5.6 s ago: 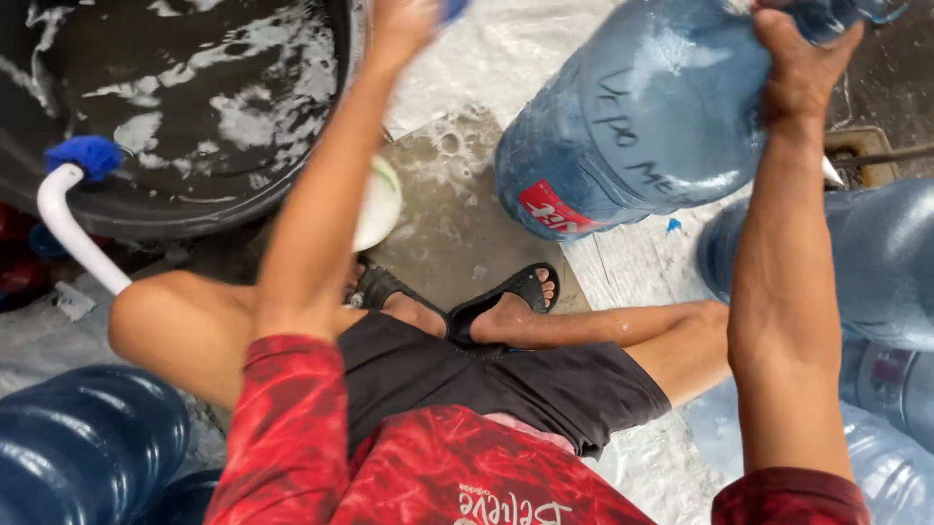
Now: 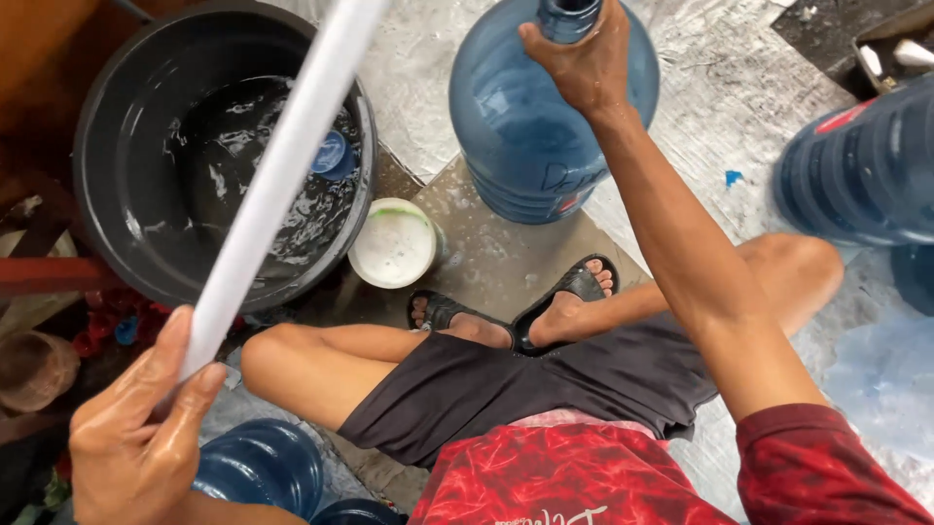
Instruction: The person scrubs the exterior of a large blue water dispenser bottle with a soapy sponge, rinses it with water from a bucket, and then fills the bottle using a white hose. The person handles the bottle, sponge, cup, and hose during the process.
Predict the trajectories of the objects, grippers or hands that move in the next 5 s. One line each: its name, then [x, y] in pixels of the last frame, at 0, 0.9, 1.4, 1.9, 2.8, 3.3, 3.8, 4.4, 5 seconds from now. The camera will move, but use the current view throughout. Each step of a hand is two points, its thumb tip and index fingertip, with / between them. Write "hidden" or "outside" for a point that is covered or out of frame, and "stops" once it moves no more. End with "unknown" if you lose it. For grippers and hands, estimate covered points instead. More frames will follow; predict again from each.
large blue water bottle with red label: [547, 109] [534, 126] [534, 126] [605, 76] [520, 88] [551, 79] [548, 75] [553, 81] [564, 86]
long white-handled brush with blue bristles: [274, 182] [311, 158] [344, 124] [385, 178] [476, 270] [502, 280] [487, 278] [488, 284] [501, 273]
left hand: [217, 371]/[178, 320] [196, 252]/[156, 216] [222, 207]/[168, 155] [308, 309]/[255, 256] [484, 268]/[456, 252] [499, 283]/[501, 315] [493, 293]/[483, 322] [495, 303]/[485, 331] [507, 289]/[492, 285]

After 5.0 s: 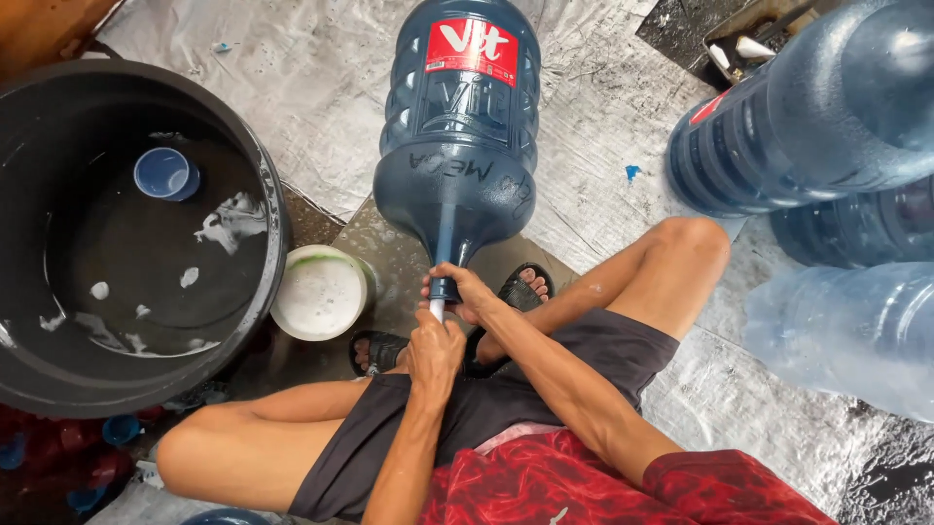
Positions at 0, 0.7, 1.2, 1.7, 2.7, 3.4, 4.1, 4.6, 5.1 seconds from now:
large blue water bottle with red label: [460, 124] [463, 124] [464, 124] [468, 123] [472, 111] [524, 105] [519, 106] [466, 121] [428, 136]
long white-handled brush with blue bristles: [438, 308] [431, 320] [434, 318] [439, 315] [438, 294] [456, 312] [460, 308] [445, 310] [431, 322]
left hand: [446, 324]/[431, 322] [451, 334]/[444, 343] [455, 336]/[452, 341] [460, 338]/[450, 345] [445, 294]/[446, 311] [444, 336]/[439, 379] [464, 340]/[465, 363] [450, 319]/[440, 316] [423, 343]/[432, 352]
right hand: [427, 271]/[423, 277] [421, 271]/[421, 274] [421, 271]/[423, 275] [423, 269]/[425, 272] [430, 257]/[432, 261] [461, 238]/[457, 235] [454, 253]/[454, 254] [427, 278]/[431, 287] [409, 277]/[425, 280]

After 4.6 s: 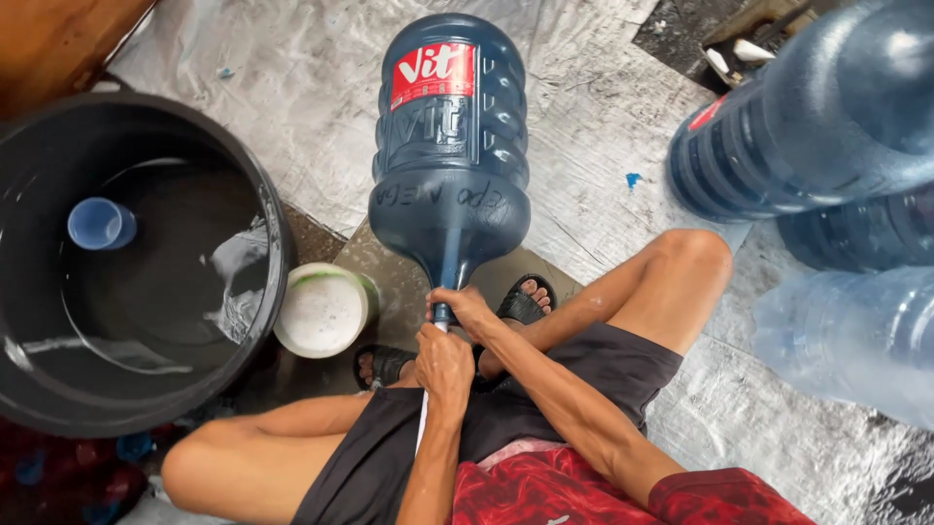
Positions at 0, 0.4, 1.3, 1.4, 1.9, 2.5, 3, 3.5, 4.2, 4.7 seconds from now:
large blue water bottle with red label: [451, 143] [419, 153] [460, 138] [457, 135] [451, 137] [449, 136] [449, 127] stops
long white-handled brush with blue bristles: [441, 327] [428, 339] [444, 334] [438, 325] [441, 323] [428, 325] [422, 337] stops
left hand: [446, 336]/[436, 333] [419, 360]/[429, 369] [446, 326]/[452, 357] [452, 321]/[454, 349] [458, 328]/[453, 340] [444, 337]/[441, 348] [430, 374]/[426, 380] [434, 372]/[430, 377] [437, 375]/[425, 382] [435, 375]/[423, 384]
right hand: [421, 296]/[426, 304] [403, 295]/[420, 297] [432, 285]/[428, 282] [430, 284]/[428, 284] [421, 280]/[424, 287] [415, 279]/[419, 286] [411, 276]/[414, 279] [407, 277]/[415, 280] stops

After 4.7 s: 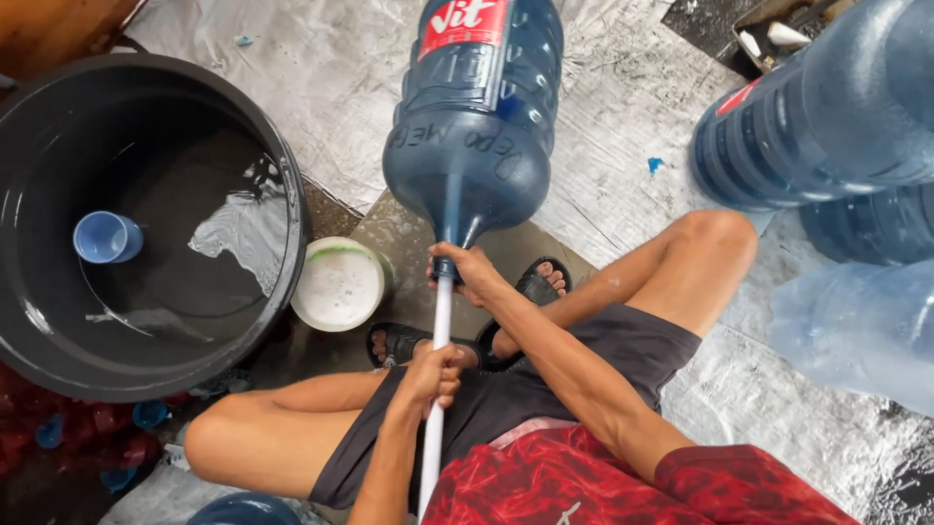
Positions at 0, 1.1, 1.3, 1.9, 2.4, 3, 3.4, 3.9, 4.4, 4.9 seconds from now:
large blue water bottle with red label: [474, 102] [472, 189] [470, 191] [512, 181] [531, 215] [551, 193] [545, 192] [486, 175] [465, 142] [471, 132]
long white-handled brush with blue bristles: [442, 318] [397, 396] [401, 393] [433, 401] [464, 283] [450, 292] [440, 297] [428, 305] [433, 261] [436, 321]
left hand: [455, 354]/[443, 363] [429, 352]/[416, 333] [433, 345]/[418, 324] [466, 354]/[468, 337] [467, 380]/[457, 374] [462, 378]/[445, 372] [457, 369]/[437, 359] [442, 334]/[417, 323] [452, 298]/[422, 277] [442, 338]/[437, 348]
right hand: [425, 252]/[435, 257] [558, 221]/[540, 224] [599, 118]/[600, 110] [575, 96]/[570, 71] unknown

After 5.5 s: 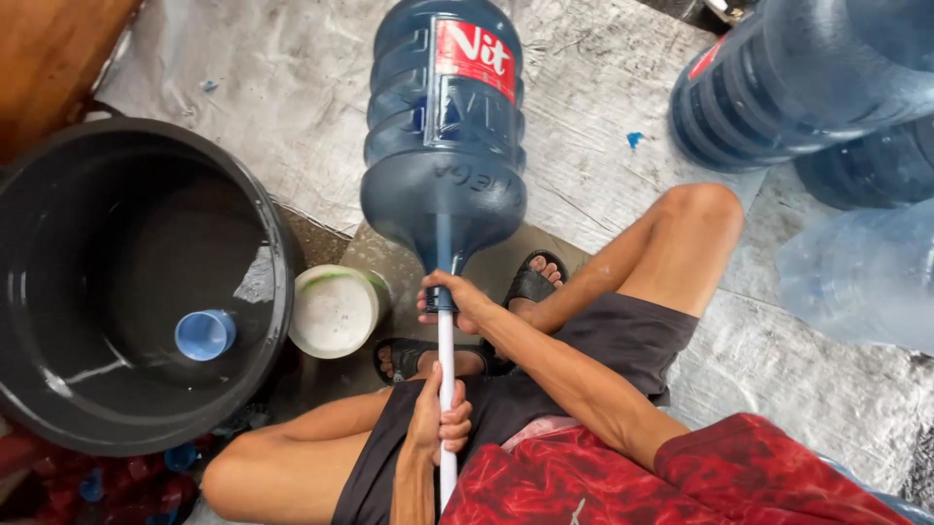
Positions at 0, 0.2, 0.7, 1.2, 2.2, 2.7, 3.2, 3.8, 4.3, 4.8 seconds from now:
large blue water bottle with red label: [445, 131] [440, 124] [426, 132] [423, 137] [419, 134] [410, 136] [415, 139] [441, 130] [460, 111] [476, 109]
long white-handled brush with blue bristles: [445, 347] [434, 340] [444, 350] [447, 342] [440, 342] [433, 343] [440, 334] [455, 348] [456, 334] [463, 315]
left hand: [435, 355]/[448, 397] [426, 355]/[439, 395] [433, 356]/[449, 395] [457, 354]/[468, 365] [464, 350]/[448, 374] [460, 374]/[456, 382] [459, 356]/[457, 360] [473, 386]/[465, 395] [469, 385]/[463, 385] [481, 352]/[479, 358]
right hand: [420, 279]/[421, 284] [413, 277]/[415, 281] [414, 286]/[419, 291] [420, 297]/[429, 299] [408, 287]/[423, 293] [403, 290]/[419, 296] [405, 287]/[423, 292] [435, 279]/[431, 279] [456, 254]/[444, 254] [463, 255]/[450, 255]

